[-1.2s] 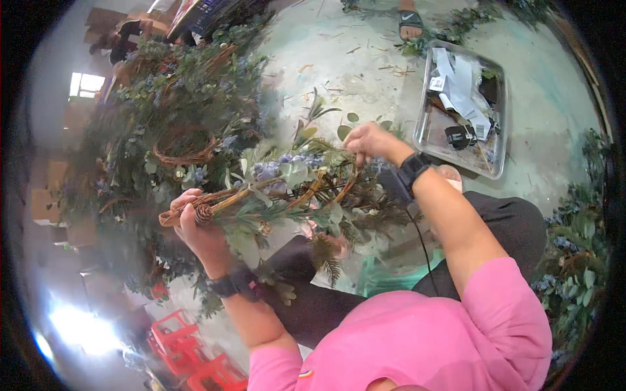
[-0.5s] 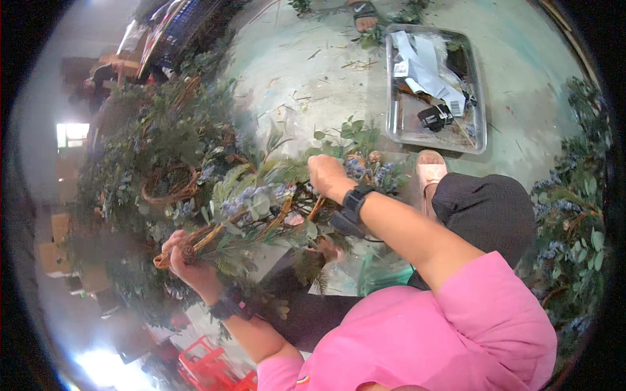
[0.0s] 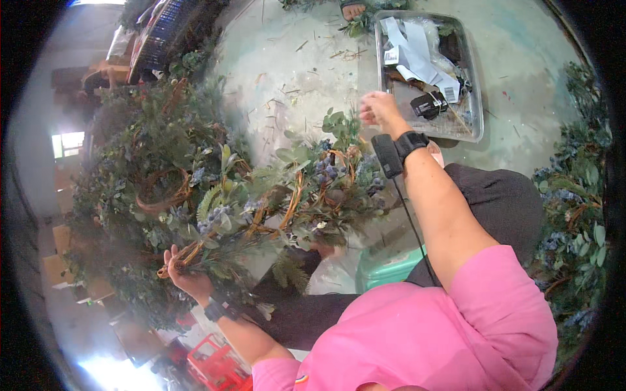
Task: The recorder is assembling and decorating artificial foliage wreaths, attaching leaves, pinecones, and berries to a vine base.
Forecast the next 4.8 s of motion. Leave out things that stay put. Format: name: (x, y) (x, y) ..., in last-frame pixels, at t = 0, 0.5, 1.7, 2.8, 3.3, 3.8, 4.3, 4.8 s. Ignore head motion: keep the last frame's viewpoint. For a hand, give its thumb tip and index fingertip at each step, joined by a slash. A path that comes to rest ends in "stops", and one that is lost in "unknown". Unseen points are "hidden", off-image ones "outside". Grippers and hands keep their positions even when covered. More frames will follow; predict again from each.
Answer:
spiral vine wreath with leaves and blue berries: (279, 200) (278, 193) (270, 188) (274, 183) (267, 184) (268, 182) stops
left hand: (169, 263)/(168, 249) (174, 262)/(178, 252) (175, 249)/(178, 244) (174, 244)/(177, 239) (172, 242)/(180, 236) stops
right hand: (359, 101)/(357, 103) (363, 138)/(361, 134) (318, 148)/(322, 148) (350, 164)/(355, 168) (330, 171)/(333, 167) (328, 165)/(330, 161) (334, 157)/(341, 157) (337, 158)/(342, 159)

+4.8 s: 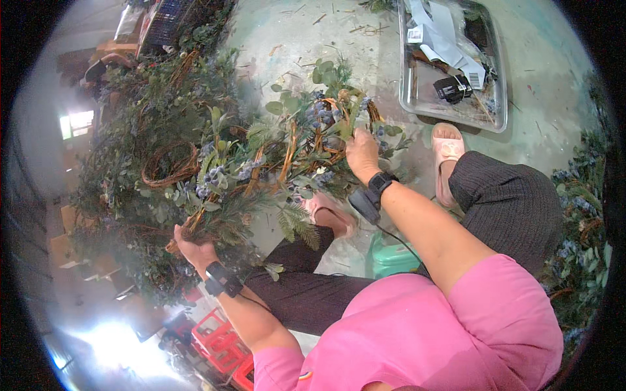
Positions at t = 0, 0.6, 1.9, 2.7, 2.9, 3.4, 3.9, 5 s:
spiral vine wreath with leaves and blue berries: (276, 158) (277, 158) (277, 180) (291, 169) stops
left hand: (176, 226)/(185, 217) (176, 227)/(185, 220) (178, 264)/(177, 249) (182, 247)/(186, 237) stops
right hand: (349, 138)/(355, 139) (354, 137)/(359, 142) (389, 136)/(387, 140) (397, 122)/(396, 110) (391, 122)/(395, 112) (358, 112)/(354, 109) (375, 140)/(371, 139) (363, 141)/(367, 137)

